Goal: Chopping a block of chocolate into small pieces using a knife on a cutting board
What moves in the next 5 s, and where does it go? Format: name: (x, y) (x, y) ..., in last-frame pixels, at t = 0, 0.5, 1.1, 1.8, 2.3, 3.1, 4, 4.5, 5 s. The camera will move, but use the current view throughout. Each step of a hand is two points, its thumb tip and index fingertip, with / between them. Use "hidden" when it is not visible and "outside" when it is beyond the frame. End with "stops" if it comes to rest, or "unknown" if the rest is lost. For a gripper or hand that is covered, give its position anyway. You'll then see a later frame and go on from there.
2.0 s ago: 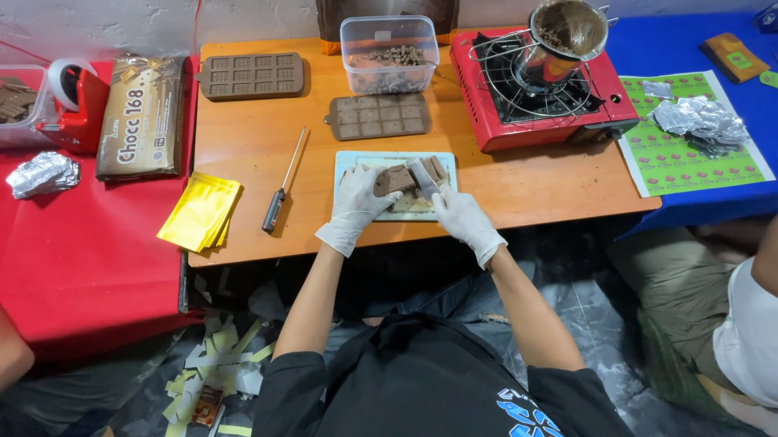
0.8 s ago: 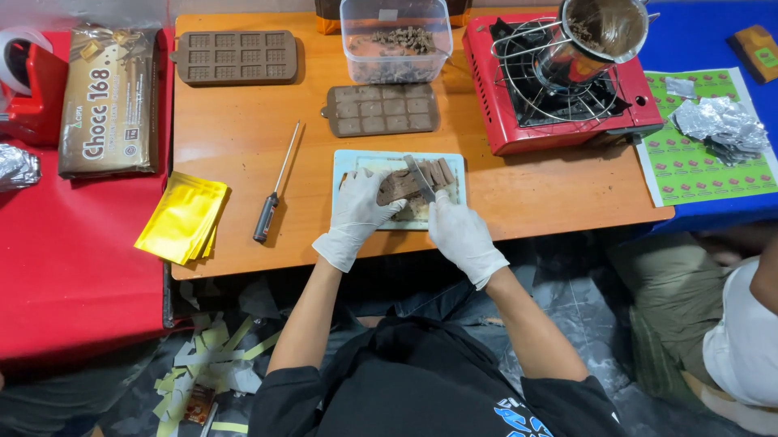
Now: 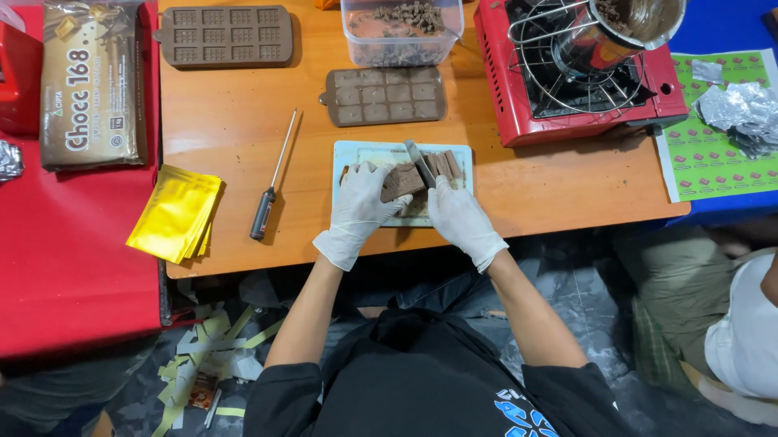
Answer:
white-handled kitchen knife: (425, 174) (445, 170) (433, 187) (431, 184) (425, 177) (424, 173) (440, 192) (484, 180) (498, 178)
left hand: (404, 202)/(392, 170) (406, 204)/(390, 171) (406, 202)/(391, 171) (403, 200)/(391, 169) (403, 199)/(391, 168) (406, 202)/(391, 169) (406, 207)/(388, 188) (406, 203)/(388, 189) (402, 203)/(385, 178)
right hand: (431, 190)/(438, 191) (448, 190)/(456, 179) (437, 208)/(446, 196) (435, 206)/(444, 196) (431, 197)/(441, 186) (427, 189)/(436, 186) (444, 209)/(453, 194) (488, 189)/(493, 188) (504, 189)/(507, 181)

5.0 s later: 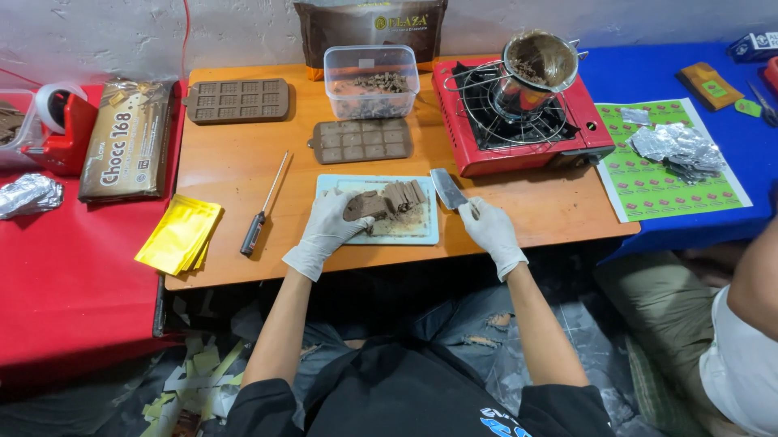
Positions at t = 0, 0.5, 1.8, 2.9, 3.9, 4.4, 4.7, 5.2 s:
bunch of thick chocolate slices: (410, 193) (410, 193) (407, 189) (417, 183) (539, 60) (568, 24) (554, 33) (541, 55)
right hand: (461, 208)/(467, 204) (461, 219)/(467, 210) (403, 193)/(414, 189) (412, 190)/(412, 182) (538, 72)/(533, 73) (569, 33)/(571, 27) (558, 38)/(568, 25) (566, 40)/(565, 28)

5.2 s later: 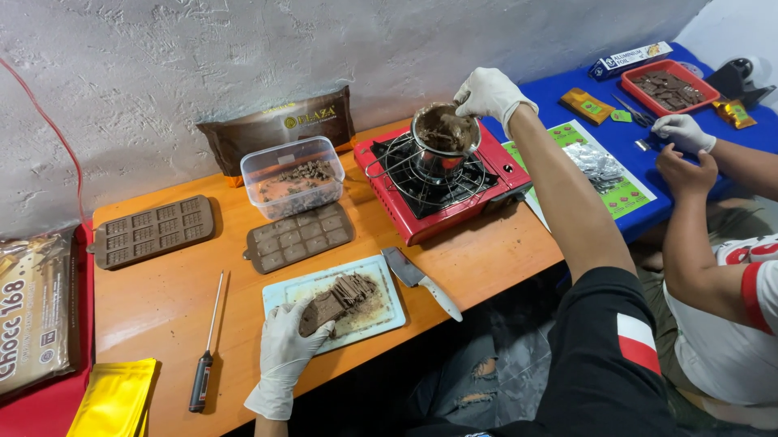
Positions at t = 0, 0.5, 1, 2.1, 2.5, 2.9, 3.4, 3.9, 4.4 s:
handful of chopped chocolate: hidden hidden (357, 290) (349, 288) (360, 276) (369, 268) (430, 156) (463, 102) (449, 129)
right hand: (462, 114)/(458, 103) (459, 108)/(459, 98) (390, 233)/(386, 220) (345, 299)/(346, 278) (356, 285)/(353, 272) (367, 280)/(363, 268) (429, 161)/(427, 153) (457, 109)/(458, 106) (453, 112)/(449, 106)

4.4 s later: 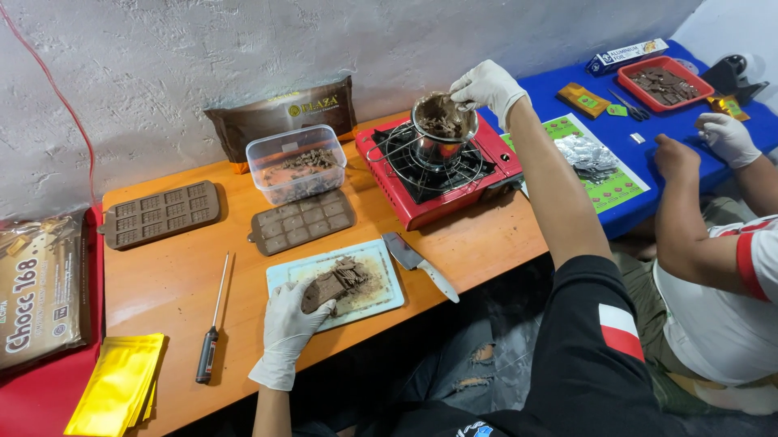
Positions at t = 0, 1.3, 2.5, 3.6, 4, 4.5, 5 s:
handful of chopped chocolate: hidden (350, 275) (351, 265) (351, 264) (370, 244) (420, 154) (451, 96)
right hand: (452, 99)/(449, 94) (354, 258)/(353, 239) (350, 268)/(347, 259) (351, 267)/(347, 260) (365, 251)/(365, 241) (419, 154)/(418, 146) (452, 98)/(450, 91)

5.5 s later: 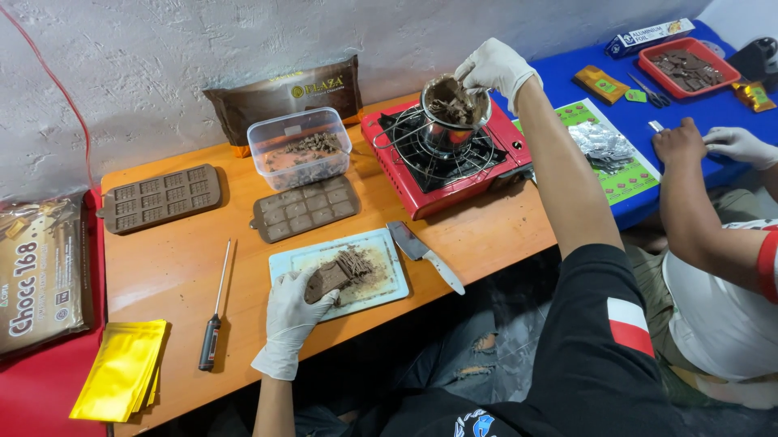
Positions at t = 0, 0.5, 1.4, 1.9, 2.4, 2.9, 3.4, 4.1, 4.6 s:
handful of chopped chocolate: (461, 89) (452, 110) hidden hidden hidden hidden hidden hidden hidden
handful of chopped chocolate: hidden (355, 262) (355, 262) (351, 264) (358, 260) (359, 260) (359, 262) (361, 265) (374, 247)
right hand: (476, 86)/(457, 82) (461, 82)/(458, 77) (353, 262)/(349, 250) (353, 288)/(331, 259) (360, 278)/(350, 254) (360, 282)/(355, 250) (378, 270)/(379, 256) (370, 269)/(375, 261) (373, 262)/(371, 251)

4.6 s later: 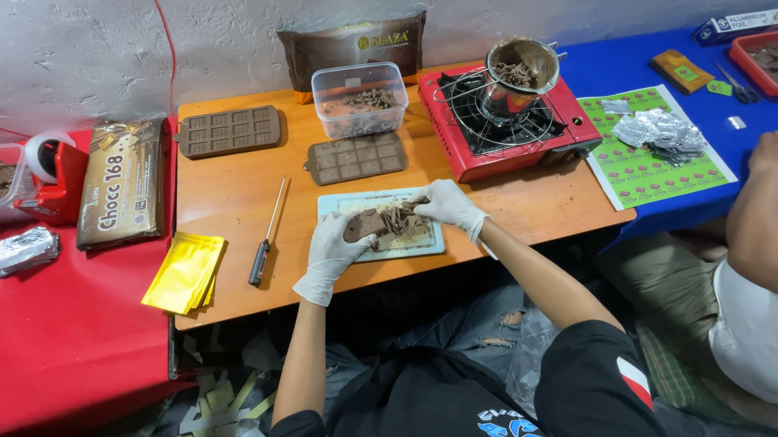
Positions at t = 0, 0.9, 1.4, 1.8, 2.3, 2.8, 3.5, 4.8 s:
handful of chopped chocolate: (417, 202) (497, 70) (537, 47) (521, 71) hidden hidden hidden hidden
right hand: (415, 214)/(414, 204) (499, 79)/(491, 69) (547, 50)/(538, 41) (547, 41)/(534, 29) (438, 161)/(432, 144) (418, 231)/(395, 203) (412, 222)/(411, 199) (398, 230)/(390, 223)

